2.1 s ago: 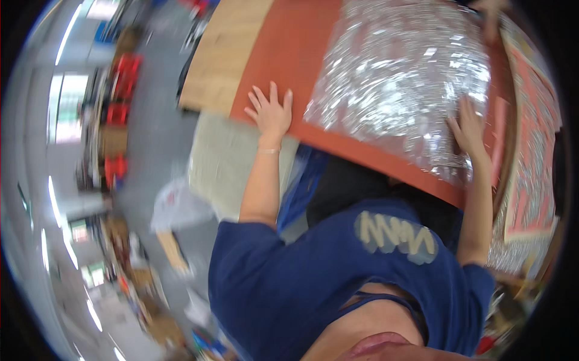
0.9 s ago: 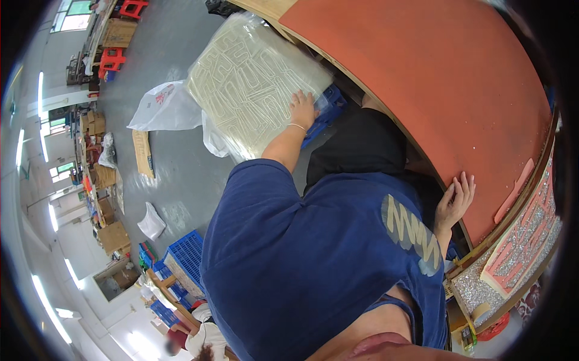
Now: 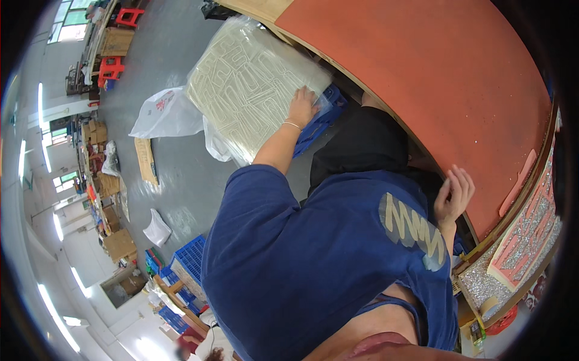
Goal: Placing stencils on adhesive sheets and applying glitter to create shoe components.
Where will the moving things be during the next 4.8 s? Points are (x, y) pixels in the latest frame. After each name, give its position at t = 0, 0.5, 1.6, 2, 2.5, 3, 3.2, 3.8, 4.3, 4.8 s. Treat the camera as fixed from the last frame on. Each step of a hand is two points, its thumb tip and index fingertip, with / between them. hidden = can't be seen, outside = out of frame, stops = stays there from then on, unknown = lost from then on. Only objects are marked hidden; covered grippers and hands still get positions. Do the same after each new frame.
clear adhesive sheet with white outlines: (255, 88) (251, 86) (242, 84) (217, 70) outside (487, 88) (492, 93) (490, 76) (490, 75) (475, 70)
left hand: (315, 107)/(312, 95) (308, 107)/(305, 103) (292, 102)/(295, 104) (199, 94)/(202, 86) (243, 1)/outside (451, 192)/(469, 176) (415, 76)/(406, 47) (370, 43)/(354, 39) (368, 49)/(359, 43) (364, 47)/(357, 33)
right hand: (452, 179)/(452, 172) (325, 101)/(324, 114) (290, 111)/(296, 114) (322, 101)/(323, 99) (323, 108)/(318, 105) (478, 180)/(468, 166) (472, 177)/(474, 165) (500, 144)/(514, 139) (501, 146)/(506, 139) (510, 154)/(511, 149)

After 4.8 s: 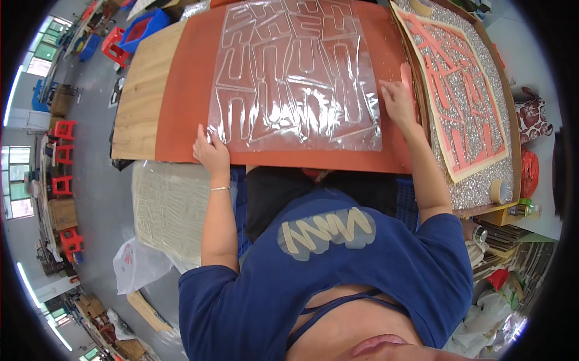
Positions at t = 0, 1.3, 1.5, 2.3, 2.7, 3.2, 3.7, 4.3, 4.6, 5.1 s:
clear adhesive sheet with white outlines: (291, 74) (294, 71) (295, 71) (296, 72) (294, 71) (292, 69) (293, 71) (302, 76) (306, 76) (307, 78)
left hand: (215, 134)/(204, 128) (218, 138)/(210, 130) (276, 134)/(262, 118) (336, 161)/(332, 139) (372, 163)/(372, 145) (377, 159)/(376, 153) (374, 149)/(367, 154) (367, 146)/(365, 149) (367, 148)/(360, 148) (365, 143)/(360, 146)
right hand: (381, 91)/(380, 86) (371, 114)/(376, 122) (374, 121)/(375, 132) (373, 117)/(371, 128) (372, 123)/(371, 135) (380, 145)/(374, 155) (373, 158)/(369, 155) (368, 155)/(368, 151) (368, 154)/(368, 153) (366, 149)/(364, 154)

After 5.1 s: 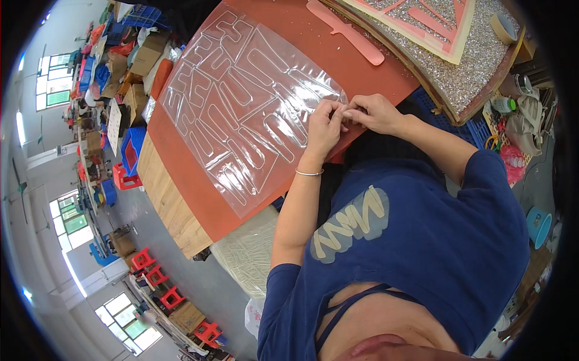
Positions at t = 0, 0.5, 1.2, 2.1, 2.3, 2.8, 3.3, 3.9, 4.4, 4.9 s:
left hand: (344, 106)/(343, 111) (338, 104)/(336, 109) (346, 110)/(344, 113) (348, 110)/(344, 111) (348, 110)/(345, 111) (347, 109)/(342, 110) (347, 109)/(342, 111) (330, 106)/(325, 105) (332, 104)/(329, 105) (342, 109)/(334, 108)
right hand: (348, 113)/(352, 115) (348, 111)/(354, 114) (352, 113)/(354, 113) (358, 110)/(353, 102) (357, 110)/(354, 106) (357, 108)/(353, 105) (357, 107)/(356, 103) (362, 117)/(355, 109) (360, 146)/(350, 122) (361, 138)/(349, 120)

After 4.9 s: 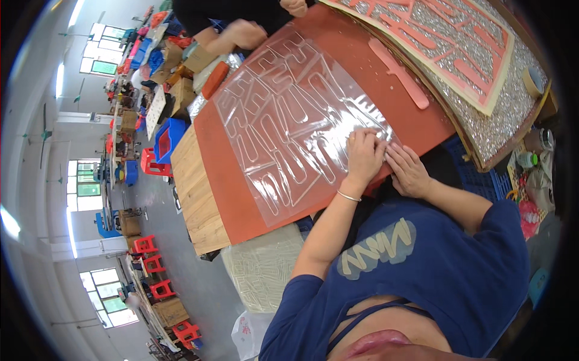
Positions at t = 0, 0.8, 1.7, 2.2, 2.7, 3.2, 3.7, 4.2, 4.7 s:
clear adhesive sheet with white outlines: (297, 123) (296, 126) (299, 133) (298, 128) (309, 139) (299, 131) (299, 136) (298, 132) (309, 136)
clear protective film: (297, 123) (292, 124) (270, 149) stops
left hand: (385, 143)/(378, 141) (332, 123)/(325, 122) (331, 183)/(322, 164) (331, 185)/(323, 170) (323, 199)/(308, 171) (291, 202)/(284, 188) (274, 182)/(278, 167) (256, 187)/(251, 172) (293, 202)/(280, 186)
right hand: (397, 174)/(389, 154) (401, 173)/(391, 155) (394, 163)/(383, 149) (390, 166)/(377, 156) (410, 166)/(398, 159) (390, 177)/(375, 169) (396, 172)/(385, 165) (375, 180)/(363, 171) (398, 166)/(390, 158)

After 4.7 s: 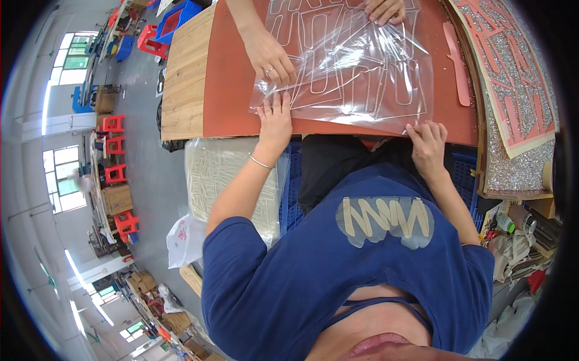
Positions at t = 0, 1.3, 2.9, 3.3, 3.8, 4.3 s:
clear adhesive sheet with white outlines: (344, 59) (347, 66) (339, 52) (339, 51) (336, 48) hidden
left hand: (288, 115)/(284, 93) (317, 133)/(290, 110) (305, 140)/(290, 117) (303, 139)/(289, 116) (298, 135)/(288, 111) unknown
right hand: (415, 136)/(412, 124) (427, 147)/(422, 132) (425, 146)/(421, 130) (425, 147)/(421, 129) (427, 143)/(422, 117) (445, 113)/(438, 103)

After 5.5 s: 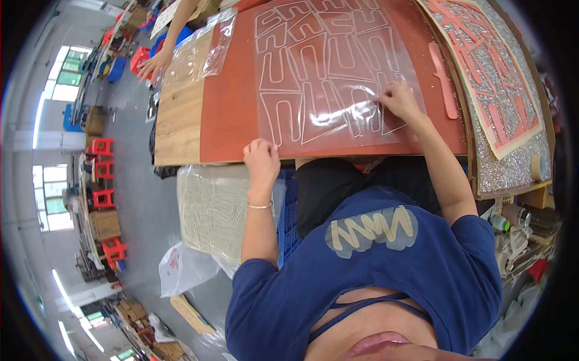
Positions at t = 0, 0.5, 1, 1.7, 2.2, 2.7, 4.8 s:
long pink stencil strip: (443, 79) (443, 79) (432, 76) (407, 71) (389, 79) (388, 79) (384, 71)
left hand: (275, 148)/(271, 146) (262, 145)/(259, 143) (265, 145)/(263, 141) (266, 136)/(262, 140) (264, 134)/(260, 144) (243, 129)/(241, 136) (388, 103)/(387, 79)
right hand: (382, 95)/(385, 95) (453, 93)/(455, 94) (429, 80)/(441, 78) (400, 51)/(396, 40) (382, 53)/(379, 48) (382, 53)/(380, 48) (397, 125)/(396, 118)

